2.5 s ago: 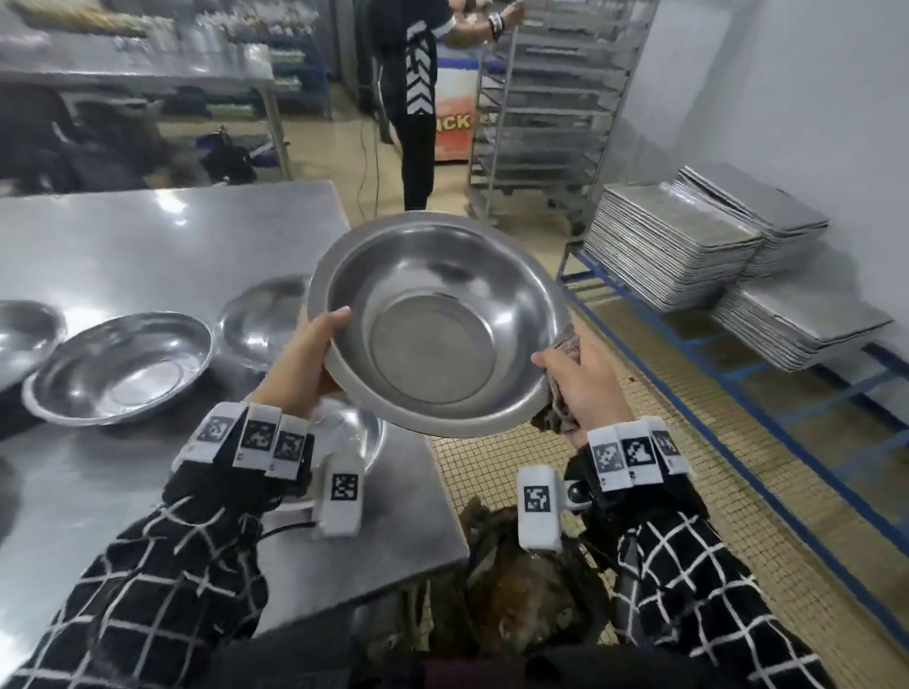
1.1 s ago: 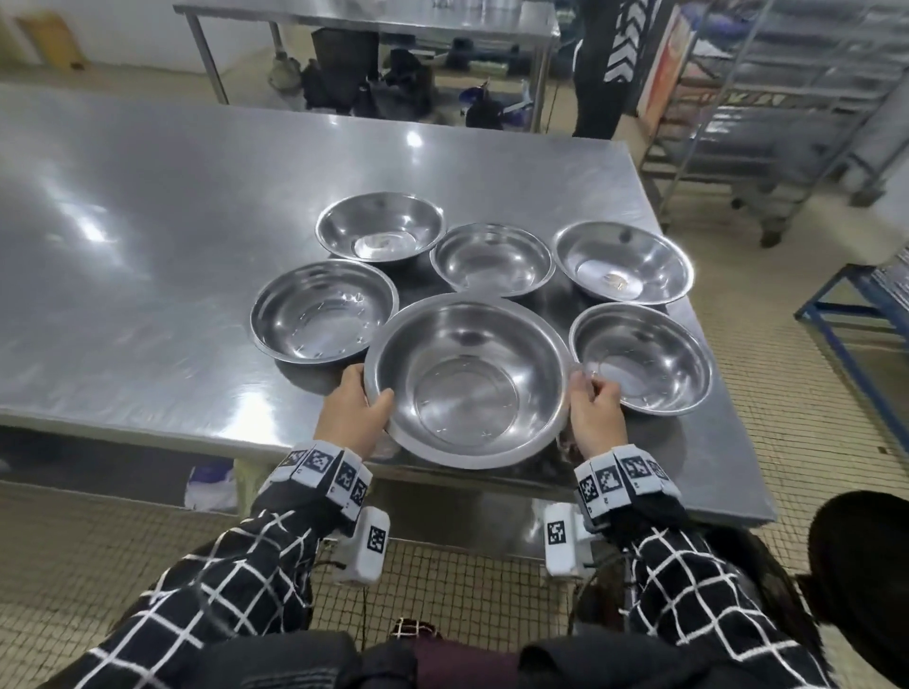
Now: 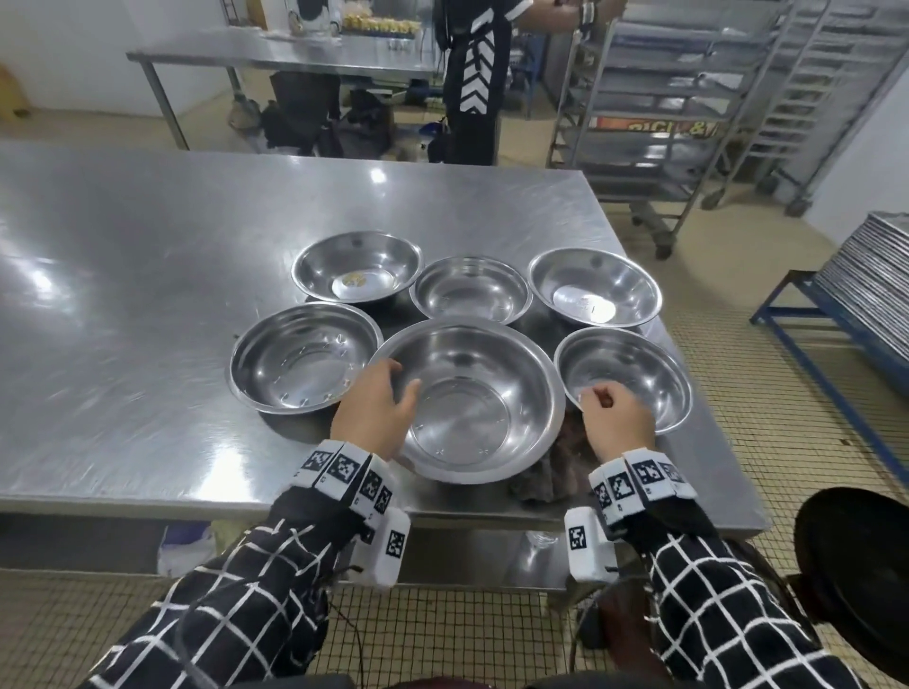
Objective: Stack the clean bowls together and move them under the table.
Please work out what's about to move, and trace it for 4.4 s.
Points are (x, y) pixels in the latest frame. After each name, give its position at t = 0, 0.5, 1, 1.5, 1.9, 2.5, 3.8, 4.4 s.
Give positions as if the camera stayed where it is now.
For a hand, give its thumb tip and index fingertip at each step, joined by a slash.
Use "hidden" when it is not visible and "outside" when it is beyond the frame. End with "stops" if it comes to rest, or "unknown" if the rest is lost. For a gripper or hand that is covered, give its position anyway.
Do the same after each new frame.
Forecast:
wide steel bowl with sticker: (594, 288) (594, 288) (587, 292) (585, 266) (512, 313) (462, 390) (492, 425) (492, 425)
medium steel bowl with sticker: (357, 267) (357, 267) (357, 267) (357, 267) (357, 267) (357, 267) (361, 271) (398, 240)
left hand: (418, 379)/(397, 363) (574, 307)/(560, 319) (558, 303)/(541, 310) (552, 265)/(541, 275) (460, 326)/(452, 338) (389, 427)/(376, 427) (307, 287)/(302, 294) (319, 240)/(315, 250)
right hand: (592, 391)/(584, 398) (675, 304)/(667, 302) (648, 302)/(650, 307) (664, 283)/(657, 276) (598, 342)/(595, 345) (546, 429)/(557, 434) (409, 271)/(414, 267) (472, 235)/(472, 241)

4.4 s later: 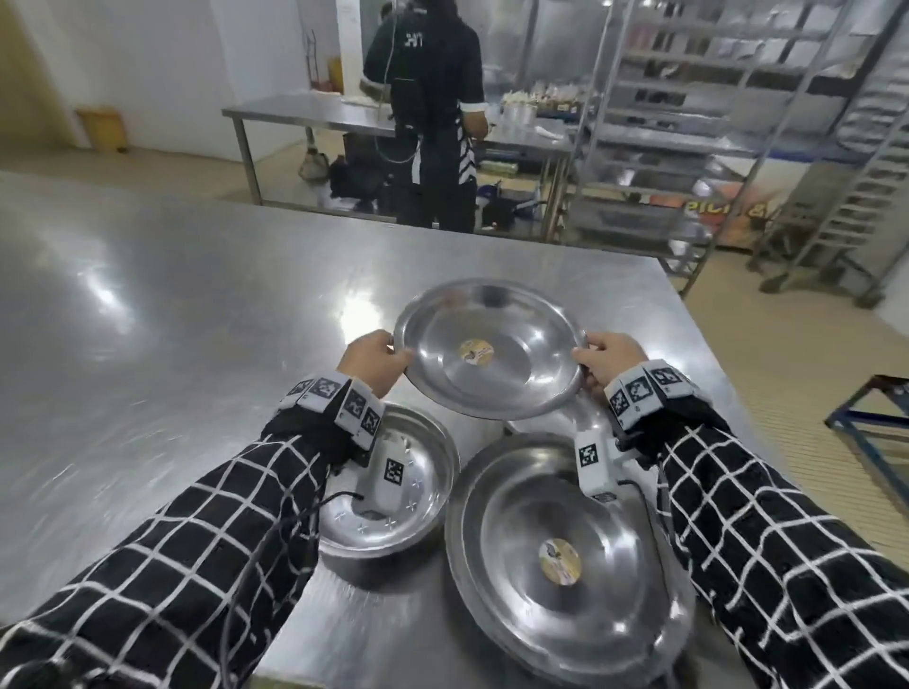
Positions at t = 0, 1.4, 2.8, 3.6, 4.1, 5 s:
medium steel bowl with sticker: (490, 349) (560, 563) (560, 563) hidden hidden hidden
plain steel bowl: (554, 422) (554, 422) (566, 415) (553, 542) (556, 556) (556, 556)
wet steel bowl: (381, 480) (381, 480) (381, 480) (381, 480) (377, 471) (439, 396)
left hand: (408, 348)/(400, 355) (479, 419)/(476, 425) (490, 401)/(486, 421) (414, 547)/(402, 563) (296, 523)/(273, 531) (371, 422)/(366, 450)
right hand: (576, 355)/(574, 359) (667, 434)/(660, 426) (658, 420)/(645, 411) (649, 559)/(633, 531) (475, 435)/(465, 422) (524, 382)/(522, 376)

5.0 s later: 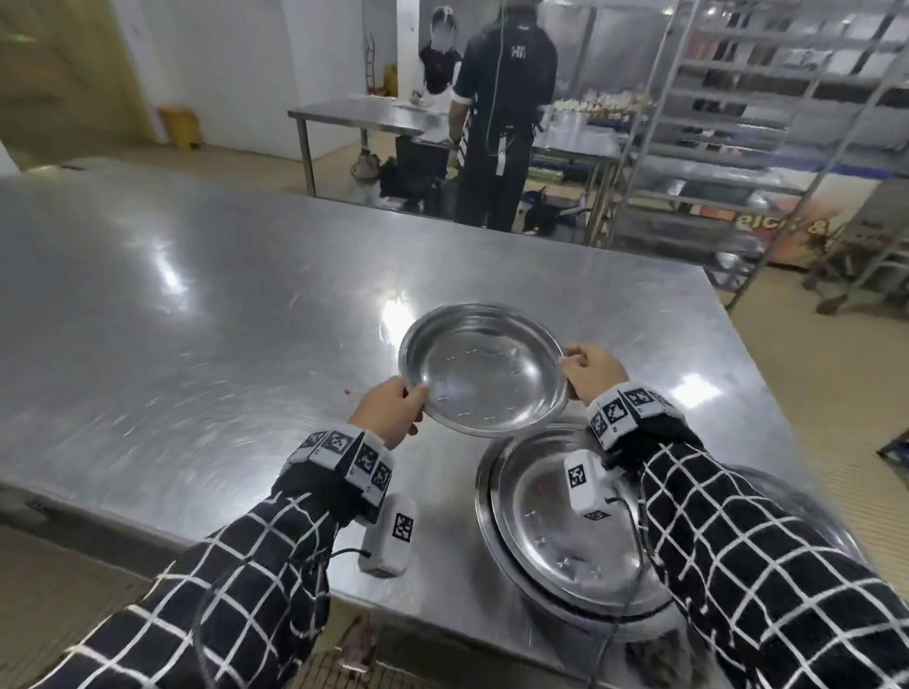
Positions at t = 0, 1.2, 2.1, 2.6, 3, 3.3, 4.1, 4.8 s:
large steel bowl: (589, 537) (589, 537) (589, 537) (589, 537) (589, 537) (589, 537) (584, 568) outside
wet steel bowl: (484, 369) (586, 524) (604, 538) (604, 538) (604, 538) hidden hidden hidden
small steel bowl: (795, 519) (795, 519) (758, 533) (762, 464) (613, 466) (575, 496) (571, 532) outside
left hand: (427, 381)/(420, 406) (549, 515)/(526, 525) (768, 589)/(751, 605) (737, 483)/(734, 497) (556, 454)/(542, 463) (513, 494)/(497, 503) (506, 551)/(469, 544) outside
right hand: (564, 360)/(562, 356) (726, 568)/(711, 549) (875, 603)/(870, 610) (865, 541)/(881, 553) (705, 527)/(716, 519) (655, 538)/(677, 517) (656, 602)/(698, 577) outside

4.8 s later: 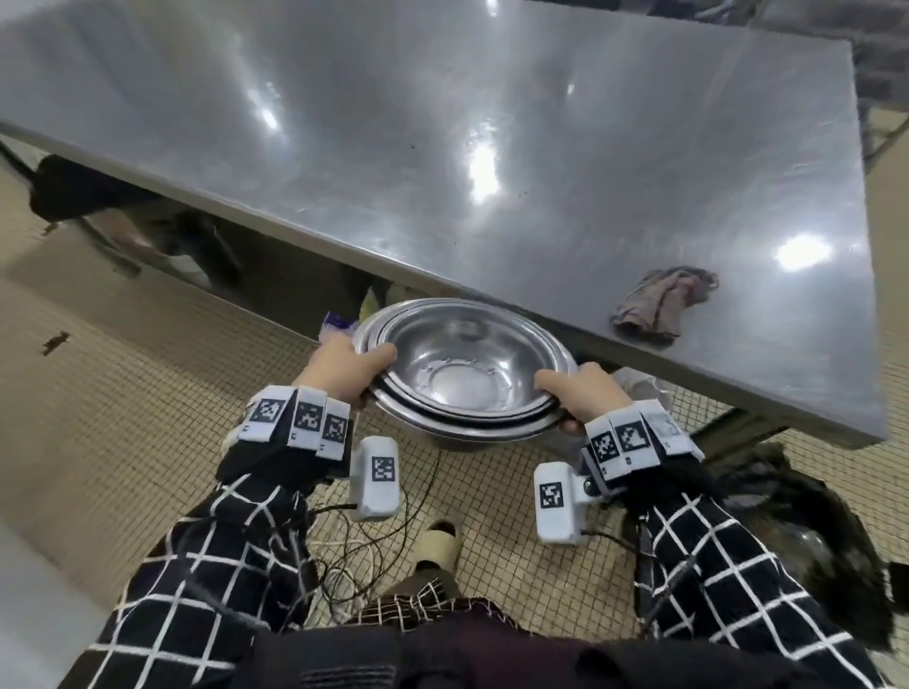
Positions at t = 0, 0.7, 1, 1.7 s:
large steel bowl: (463, 374) (521, 428) (542, 419) (546, 409)
small steel bowl: (463, 361) (522, 421) (545, 416) (549, 404)
left hand: (392, 351)/(380, 366) (492, 410)/(468, 414) (519, 410)/(498, 403) (522, 424)/(514, 382)
right hand: (535, 382)/(551, 389) (558, 437)/(580, 439) (571, 429)/(589, 431) (563, 429)/(584, 412)

